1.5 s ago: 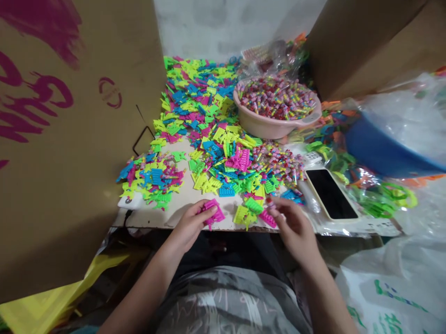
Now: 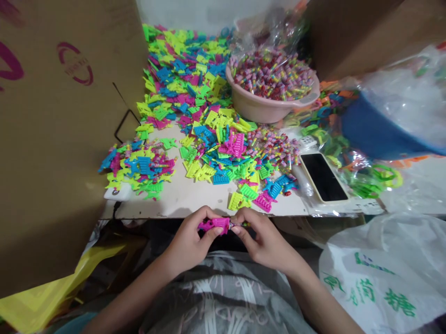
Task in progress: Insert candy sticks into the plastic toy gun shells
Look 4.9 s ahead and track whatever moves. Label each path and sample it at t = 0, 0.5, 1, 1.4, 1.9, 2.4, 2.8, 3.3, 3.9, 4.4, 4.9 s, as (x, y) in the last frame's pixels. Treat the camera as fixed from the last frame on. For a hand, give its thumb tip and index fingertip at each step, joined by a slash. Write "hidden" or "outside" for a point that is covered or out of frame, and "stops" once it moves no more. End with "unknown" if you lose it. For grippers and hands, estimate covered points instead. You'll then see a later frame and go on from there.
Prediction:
pink toy gun shell: (215, 225) (108, 149) (101, 159) stops
green toy gun shell: hidden hidden hidden hidden hidden (203, 152) (202, 164) (213, 197) (220, 209) (224, 218) (224, 218)
candy stick: hidden hidden hidden hidden (290, 189) (221, 217) (224, 204) (225, 219) (238, 214) (238, 222) (239, 225)
blue toy gun shell: hidden hidden (178, 180) (168, 188) stops
left hand: (221, 225)/(218, 228) (116, 147)/(113, 137) (179, 169)/(178, 162) (163, 179)/(185, 165) (180, 163)/(186, 157) (205, 155)/(201, 152) (210, 167)/(204, 160) (217, 200)/(211, 190) (230, 210)/(219, 195) (234, 219)/(221, 205) (233, 225)/(218, 210)
right hand: (232, 228)/(232, 233) (291, 178)/(290, 172) (291, 174)/(293, 176) (290, 174)/(291, 176) (288, 185)/(292, 184) (227, 219)/(220, 217) (227, 206)/(222, 205) (229, 215)/(236, 216) (243, 216)/(235, 212) (242, 217)/(233, 227) (243, 222)/(236, 230)

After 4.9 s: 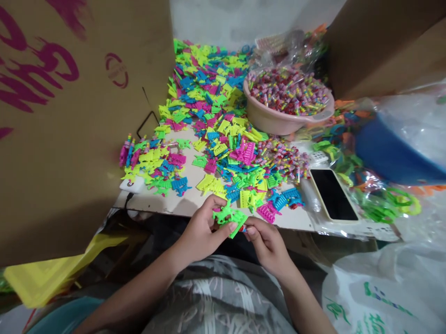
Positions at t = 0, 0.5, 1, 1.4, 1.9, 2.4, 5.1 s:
green toy gun shell: (231, 219) (225, 201) (145, 144) (142, 144) (142, 144) (142, 144) hidden
candy stick: (243, 229) (239, 212) hidden hidden hidden hidden hidden
yellow toy gun shell: hidden hidden (207, 183) (209, 183) (218, 208) (227, 221) hidden
candy stick: hidden hidden hidden (294, 186) (251, 211) (242, 227) hidden
left hand: (238, 228)/(224, 212) (225, 207)/(216, 198) (144, 151)/(143, 137) (209, 191)/(208, 176) (223, 205)/(215, 197) (237, 227)/(228, 212) (202, 164)/(197, 163)
right hand: (247, 227)/(239, 235) (246, 211)/(239, 211) (290, 185)/(290, 183) (293, 189)/(308, 206) (257, 214)/(259, 220) (247, 223)/(242, 229) (254, 259)/(246, 228)

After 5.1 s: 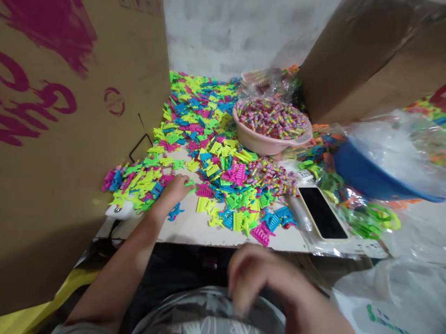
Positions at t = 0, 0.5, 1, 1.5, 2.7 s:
green toy gun shell: (190, 184) (208, 226) (217, 229) (222, 239) (219, 251)
candy stick: hidden hidden (294, 193) (240, 245) (239, 253)
left hand: (194, 185)/(189, 184) (217, 222)/(207, 219) (226, 225)/(214, 222) (231, 239)/(222, 226) (225, 251)/(222, 246)
right hand: (247, 296)/(238, 259) (296, 194)/(298, 190) (287, 192)/(289, 195) (246, 244)/(236, 246) (244, 256)/(230, 252)

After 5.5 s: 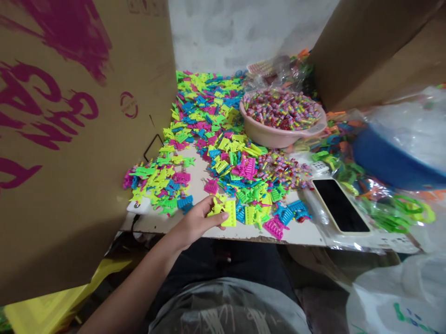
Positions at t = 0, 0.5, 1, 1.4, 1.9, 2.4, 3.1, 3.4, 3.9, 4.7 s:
yellow toy gun shell: (224, 210) (236, 228) (237, 240) (234, 244) (232, 243) (143, 158) hidden hidden hidden hidden
candy stick: hidden (262, 232) (253, 242) (247, 249) (245, 246) hidden hidden hidden hidden hidden
pink toy gun shell: (211, 186) (211, 186) (211, 186) (211, 186) (211, 186) (211, 186) (213, 188) (212, 191) (230, 217) (237, 231)
candy stick: hidden hidden hidden hidden hidden hidden (303, 200) (256, 236) (236, 234) (253, 237)
left hand: (236, 219)/(222, 212) (244, 232)/(231, 223) (252, 241)/(236, 233) (248, 246)/(236, 239) (235, 237)/(231, 235) (147, 166)/(152, 160) (215, 190)/(213, 179) (213, 188)/(207, 188) (233, 217)/(226, 224) (245, 235)/(241, 226)

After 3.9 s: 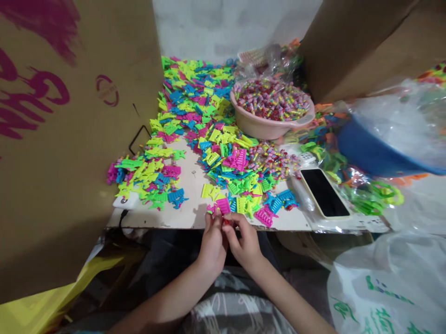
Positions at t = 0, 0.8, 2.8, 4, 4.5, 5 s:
pink toy gun shell: (221, 207) (227, 219) hidden hidden hidden hidden
candy stick: (227, 223) (243, 225) hidden hidden hidden hidden
yellow toy gun shell: hidden hidden (227, 177) (220, 201) (220, 209) (221, 211)
left hand: (224, 207)/(218, 214) (236, 224)/(232, 215) (149, 180)/(155, 164) (229, 204)/(221, 202) (231, 210)/(223, 207) (232, 213)/(221, 212)
right hand: (224, 226)/(223, 221) (248, 226)/(245, 223) (325, 251)/(278, 262) (239, 219)/(233, 218) (240, 218)/(230, 221) (238, 219)/(229, 226)

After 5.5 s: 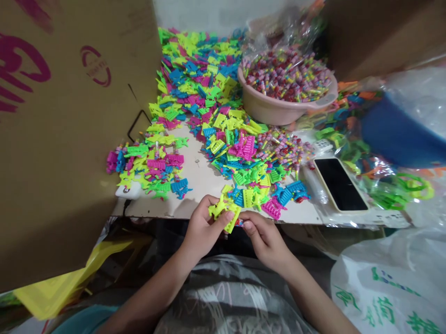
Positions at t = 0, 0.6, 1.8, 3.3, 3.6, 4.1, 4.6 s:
yellow toy gun shell: (226, 212) (223, 226) (237, 234) (229, 232) (230, 238) (217, 253) (221, 246)
candy stick: (240, 223) (247, 233) (251, 244) (252, 236) (254, 238) (246, 248) (241, 238)
left hand: (237, 212)/(220, 210) (236, 240)/(221, 221) (232, 242)/(226, 232) (227, 236)/(222, 233) (230, 242)/(226, 237) (232, 253)/(223, 244) (233, 234)/(227, 237)
right hand: (243, 221)/(231, 225) (243, 235)/(241, 235) (257, 250)/(258, 258) (261, 243)/(260, 252) (259, 246)/(262, 254) (250, 254)/(251, 263) (220, 260)/(241, 244)

